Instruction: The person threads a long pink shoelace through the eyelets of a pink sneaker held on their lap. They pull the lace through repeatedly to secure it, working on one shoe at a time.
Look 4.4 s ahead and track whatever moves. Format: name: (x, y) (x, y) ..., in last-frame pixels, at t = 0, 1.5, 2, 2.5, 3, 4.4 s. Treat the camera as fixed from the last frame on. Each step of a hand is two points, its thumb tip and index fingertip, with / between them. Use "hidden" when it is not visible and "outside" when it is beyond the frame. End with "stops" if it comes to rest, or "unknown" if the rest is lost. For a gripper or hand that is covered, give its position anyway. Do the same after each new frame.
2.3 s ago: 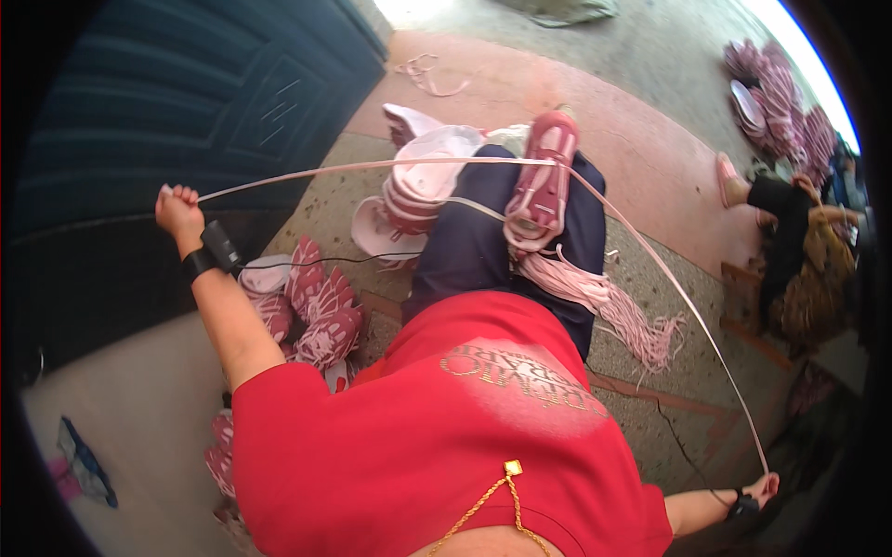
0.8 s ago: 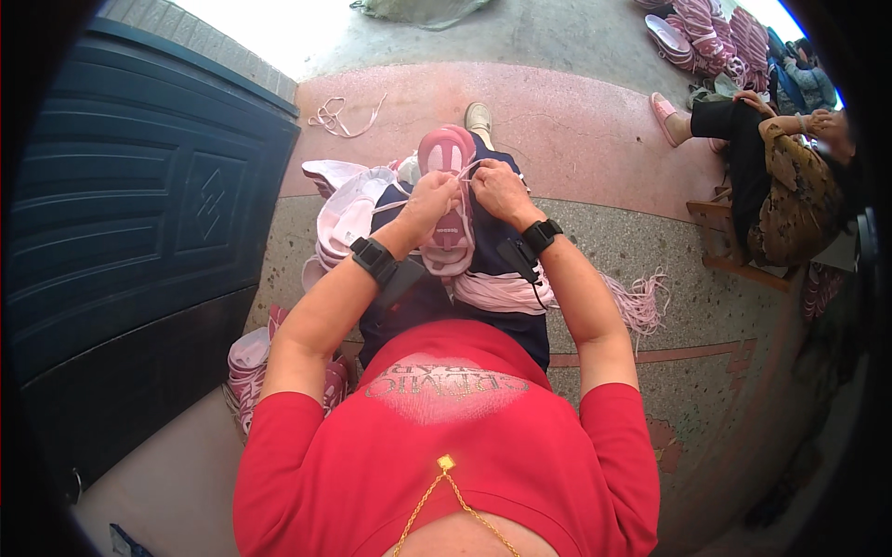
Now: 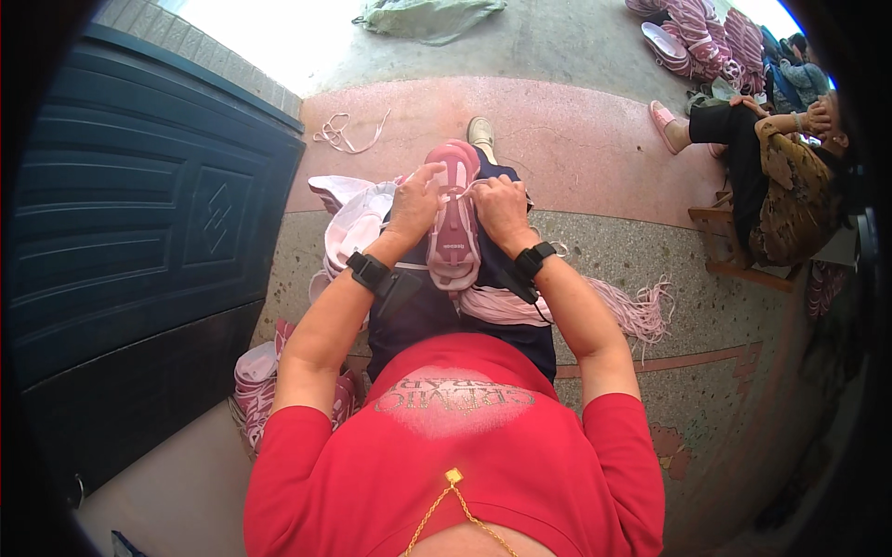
long pink shoelace: (459, 194) (465, 198) (462, 198) (446, 175) (451, 179) (458, 207)
left hand: (442, 182)/(445, 173) (410, 223)/(416, 210) (430, 215)/(435, 219) (433, 193)/(431, 194) (444, 190)/(443, 187) (491, 288)/(495, 279)
right hand: (466, 202)/(476, 195) (730, 325)/(733, 316) (603, 212)/(600, 213) (455, 177)/(467, 182) (458, 177)/(468, 185) (518, 234)/(514, 256)

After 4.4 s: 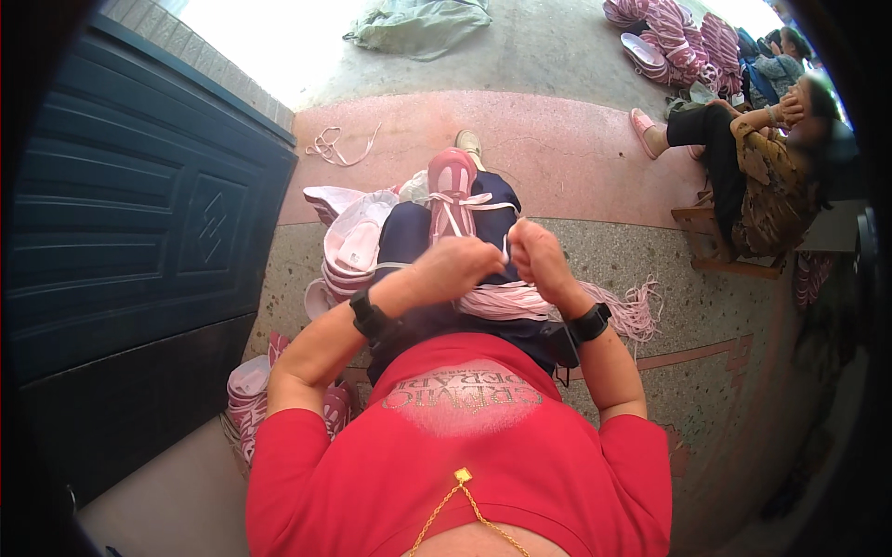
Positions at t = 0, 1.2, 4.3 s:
pink sneaker: (452, 206) (455, 218) (462, 221)
long pink shoelace: (461, 205) (458, 201) (540, 181)
left hand: (495, 280)/(498, 271) (447, 196)/(443, 188) (349, 143)/(354, 157)

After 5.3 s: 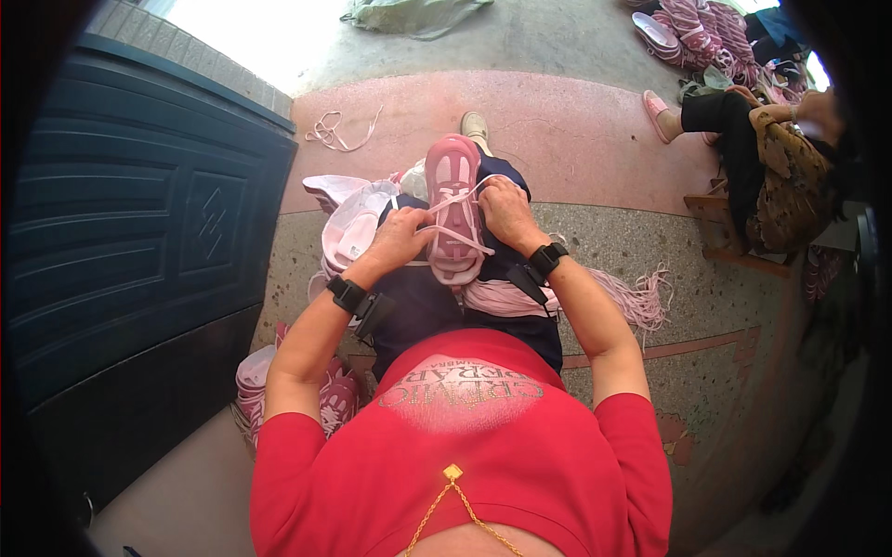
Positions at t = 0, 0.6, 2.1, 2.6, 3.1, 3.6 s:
pink sneaker: (454, 209) (454, 194) (449, 202) (446, 193) (442, 184) (434, 188)
long pink shoelace: (456, 199) (454, 197) (452, 186) (452, 182) (452, 184) (442, 174)
left hand: (439, 228)/(434, 218) (470, 239)/(471, 231) (430, 182)/(426, 188) (420, 170)/(418, 174) (422, 182)/(421, 187) (436, 193)/(424, 188)
right hand: (484, 200)/(487, 195) (474, 201)/(483, 197) (474, 190)/(474, 189) (473, 193)/(469, 186) (437, 251)/(433, 241) (455, 172)/(458, 177)

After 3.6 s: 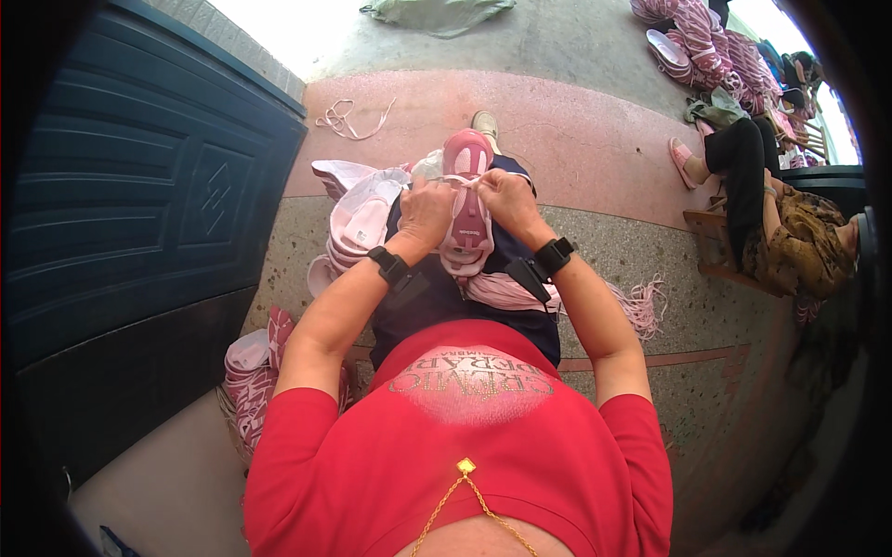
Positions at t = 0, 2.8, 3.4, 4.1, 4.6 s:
long pink shoelace: (466, 181) (528, 192) (524, 213) (546, 210) (537, 193)
left hand: (458, 199)/(445, 193) (467, 170)/(467, 166) (460, 182)/(445, 181) (481, 162)/(471, 174) (465, 157)/(459, 174)

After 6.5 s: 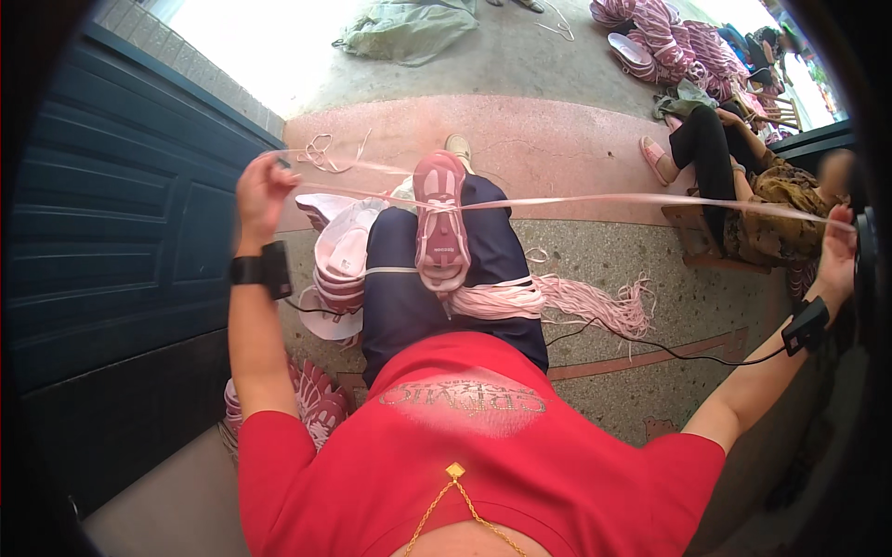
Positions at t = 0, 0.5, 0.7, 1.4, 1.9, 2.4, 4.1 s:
long pink shoelace: (460, 206) (441, 214) (441, 211) (441, 212) (442, 213) (444, 211) (468, 217)
left hand: (269, 159)/(271, 171) (310, 201)/(312, 206) (403, 206)/(409, 218) (415, 223)/(413, 225) (422, 221)/(415, 223) (430, 232)/(421, 226) (430, 198)/(429, 189)
right hand: (853, 231)/(851, 232) (487, 239)/(485, 241) (470, 220)/(472, 220) (458, 226)/(470, 223) (465, 229)/(468, 225) (462, 225)/(466, 222) (802, 165)/(796, 161)

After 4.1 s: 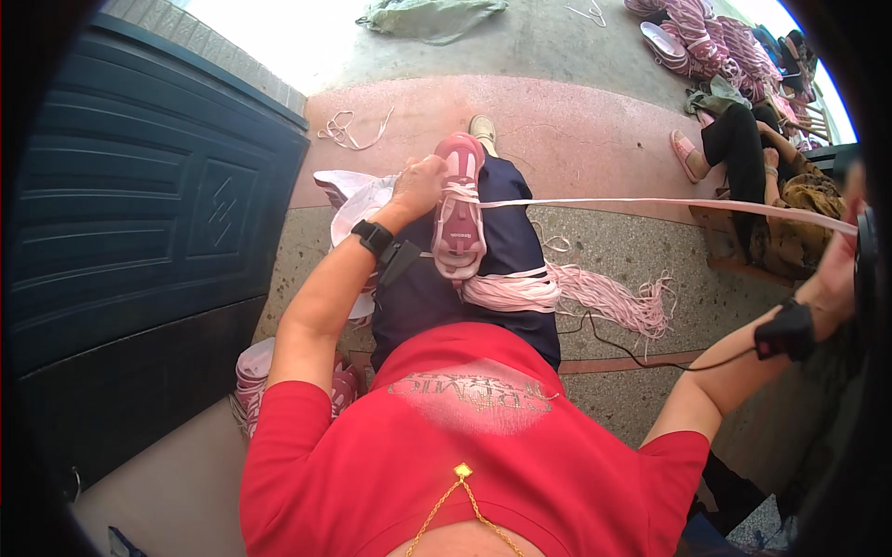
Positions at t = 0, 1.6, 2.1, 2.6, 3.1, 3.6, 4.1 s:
long pink shoelace: (481, 202) (462, 194) (457, 199) stops
left hand: (445, 180)/(445, 171) (302, 123)/(301, 140) (353, 171)/(359, 179) (432, 215)/(436, 218) (426, 212)/(423, 211) (433, 210)/(427, 214) (439, 223)/(433, 215)

